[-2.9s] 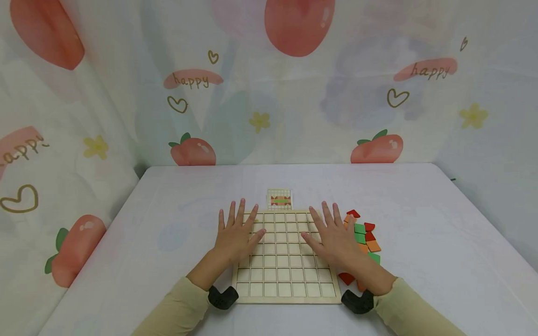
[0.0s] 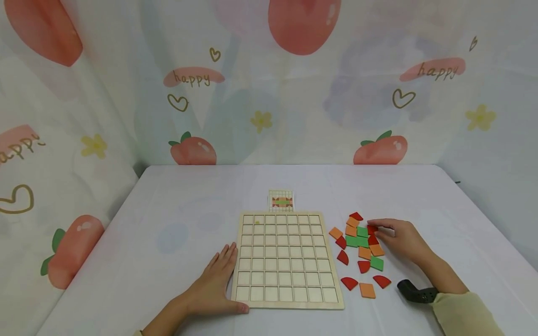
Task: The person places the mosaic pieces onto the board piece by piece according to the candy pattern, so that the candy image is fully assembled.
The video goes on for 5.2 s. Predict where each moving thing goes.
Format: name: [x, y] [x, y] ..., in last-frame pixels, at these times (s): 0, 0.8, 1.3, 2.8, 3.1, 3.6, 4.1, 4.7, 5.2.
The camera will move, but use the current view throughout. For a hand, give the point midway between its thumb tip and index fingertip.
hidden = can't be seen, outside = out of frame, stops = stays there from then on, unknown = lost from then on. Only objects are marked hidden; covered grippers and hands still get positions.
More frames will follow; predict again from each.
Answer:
red quarter-circle mosaic piece: [372, 230] [370, 227] [372, 224] [375, 228] [375, 224] [352, 224] [336, 228] [322, 235] [320, 238]
right hand: [379, 227] [377, 226] [379, 225] [384, 227] [384, 224] [363, 223] [346, 228] [333, 234] [330, 236]

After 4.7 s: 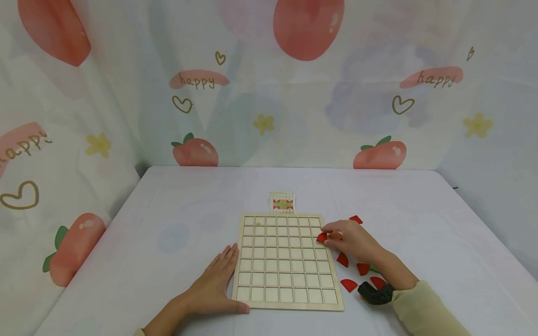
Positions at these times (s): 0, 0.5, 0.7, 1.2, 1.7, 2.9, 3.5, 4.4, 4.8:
right hand: [332, 236] [329, 238] [329, 239] [330, 239] [330, 238] [342, 233] stops

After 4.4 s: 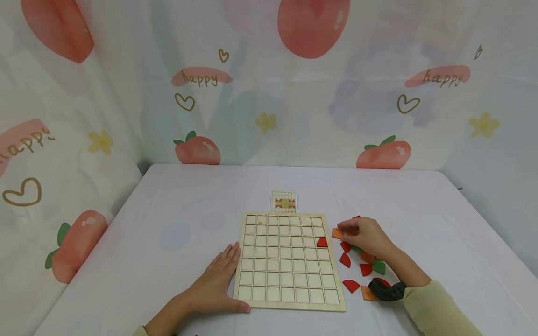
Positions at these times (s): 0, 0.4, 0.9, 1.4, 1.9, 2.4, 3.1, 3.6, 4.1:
orange square mosaic piece: [337, 233] [337, 233] [331, 238] [325, 247] [325, 253] stops
right hand: [348, 232] [347, 233] [341, 238] [337, 247] [337, 252] [335, 252] [336, 252] [352, 247] [370, 244]

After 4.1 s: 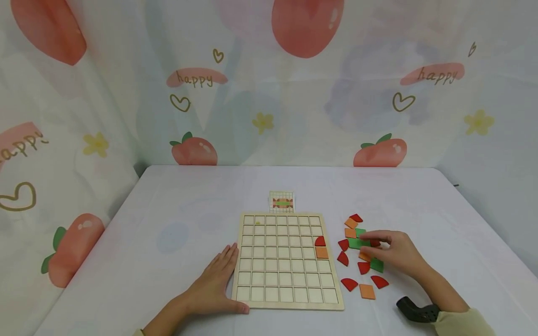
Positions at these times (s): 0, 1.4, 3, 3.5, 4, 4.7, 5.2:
red quarter-circle mosaic piece: [374, 243] [374, 240] [365, 235] [348, 244] [335, 253] [327, 263] [326, 264]
right hand: [368, 242] [382, 235] [372, 236] [356, 245] [343, 254] [335, 264] [335, 264]

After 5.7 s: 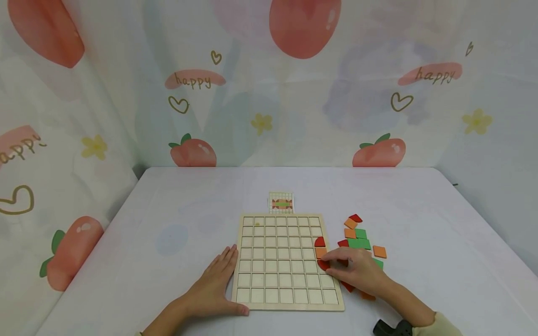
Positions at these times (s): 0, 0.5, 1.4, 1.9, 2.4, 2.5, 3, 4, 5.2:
right hand: [333, 265] [333, 265] [354, 235] [362, 221] [366, 218] [366, 217] [365, 214] stops

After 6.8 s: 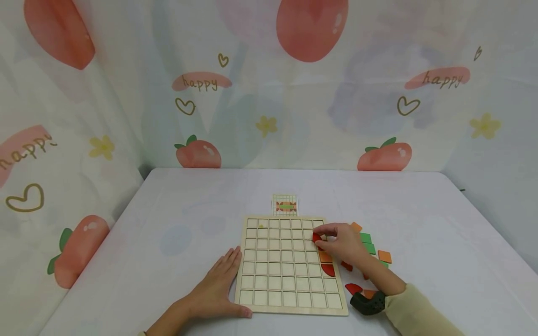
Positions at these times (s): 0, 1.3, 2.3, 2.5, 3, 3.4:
right hand: [323, 236] [317, 243] [317, 242] [318, 240] [332, 237] [349, 235]

